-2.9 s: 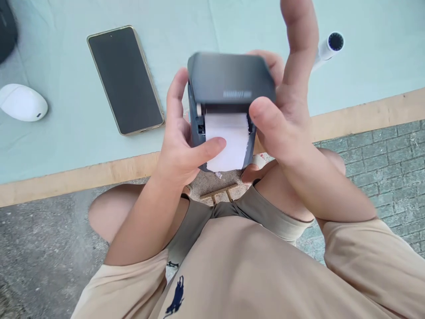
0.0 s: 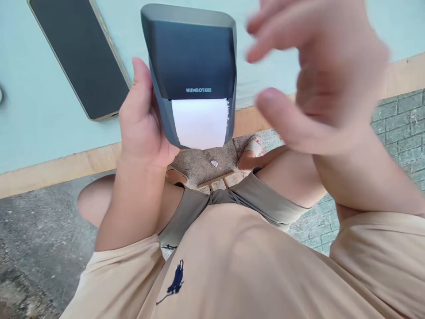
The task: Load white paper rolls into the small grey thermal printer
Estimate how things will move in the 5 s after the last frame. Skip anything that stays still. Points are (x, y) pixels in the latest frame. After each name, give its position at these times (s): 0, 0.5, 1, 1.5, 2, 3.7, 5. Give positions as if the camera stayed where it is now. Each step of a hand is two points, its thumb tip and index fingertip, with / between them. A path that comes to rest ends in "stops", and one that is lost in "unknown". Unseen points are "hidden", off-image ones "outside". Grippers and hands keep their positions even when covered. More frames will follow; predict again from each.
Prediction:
small grey thermal printer: (193, 78) (188, 81) (191, 80) (197, 84) (180, 82) (193, 87) (193, 80)
thick white paper roll with narrow core: (200, 121) (188, 131) (192, 86) (208, 94) (266, 50) hidden (238, 52)
thin white paper roll with wide black core: outside outside outside outside outside (212, 55) (203, 97)
left hand: (135, 40)/(196, 52) (141, 53)/(180, 64) (157, 70)/(179, 46) (173, 75)/(189, 63) (128, 66)/(173, 57) (164, 68)/(180, 54) (190, 107)/(182, 61)
right hand: (281, 96)/(246, 71) (193, 105)/(173, 33) outside/(194, 19) (219, 98)/(197, 70) (249, 48)/(246, 46) (219, 88)/outside unknown

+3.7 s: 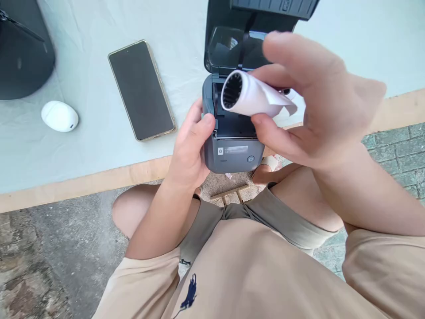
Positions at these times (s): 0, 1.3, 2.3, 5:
small grey thermal printer: (232, 120) (233, 114) (235, 125) (243, 110)
thin white paper roll with wide black core: (252, 96) (235, 125) (237, 163) (346, 47)
left hand: (212, 107)/(224, 95) (232, 138)/(222, 97) (230, 134)/(229, 110) (216, 98)/(241, 89)
right hand: (256, 121)/(238, 67) (292, 78)/outside (249, 140)/(237, 105) (325, 71)/outside

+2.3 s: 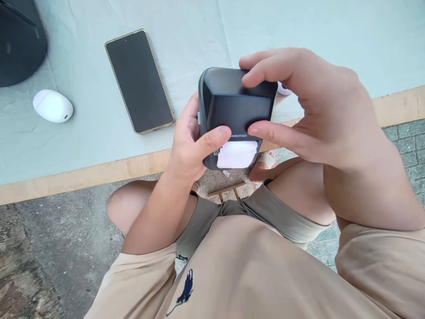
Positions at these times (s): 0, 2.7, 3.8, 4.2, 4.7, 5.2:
small grey thermal printer: (236, 115) (243, 101) (242, 105) (236, 111) (232, 102) (241, 104)
thick white paper roll with narrow core: (284, 90) (284, 90) (281, 51) (240, 94) (233, 109) (241, 116)
thin white paper roll with wide black core: (237, 154) (344, 41) stops
left hand: (231, 124)/(229, 101) (217, 87)/(242, 79) (226, 98)/(232, 85) (224, 104)/(226, 88) (229, 116)/(222, 87) (241, 133)/(226, 86)
right hand: (249, 130)/(238, 94) (322, 67)/outside (278, 85)/(266, 63) (259, 100)/(255, 100) (246, 123)/(245, 108) unknown

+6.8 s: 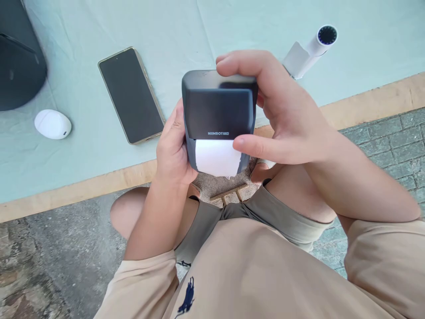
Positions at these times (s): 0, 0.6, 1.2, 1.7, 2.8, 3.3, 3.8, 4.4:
small grey thermal printer: (219, 120) (228, 112) (225, 118) (218, 113) (220, 110) (224, 114) (217, 107) (223, 115)
thick white paper roll with narrow core: (217, 155) (232, 112) (245, 103) (308, 50) (267, 82) stops
thin white paper roll with wide black core: (315, 49) hidden hidden hidden (332, 23) (236, 94) (214, 114) (227, 142)
left hand: (190, 108)/(203, 107) (213, 116)/(218, 95) (208, 116)/(208, 89) (194, 103)/(205, 81) (198, 106)/(205, 79) (214, 115)/(206, 84) (211, 116)/(204, 90) (227, 142)/(202, 85)
right hand: (232, 145)/(213, 80) (275, 58)/(274, 57) (258, 117)/(252, 79) (270, 65)/(287, 51) (346, 23)/outside (252, 100)/(233, 96) (221, 147)/(219, 140) (266, 82)/(269, 1)

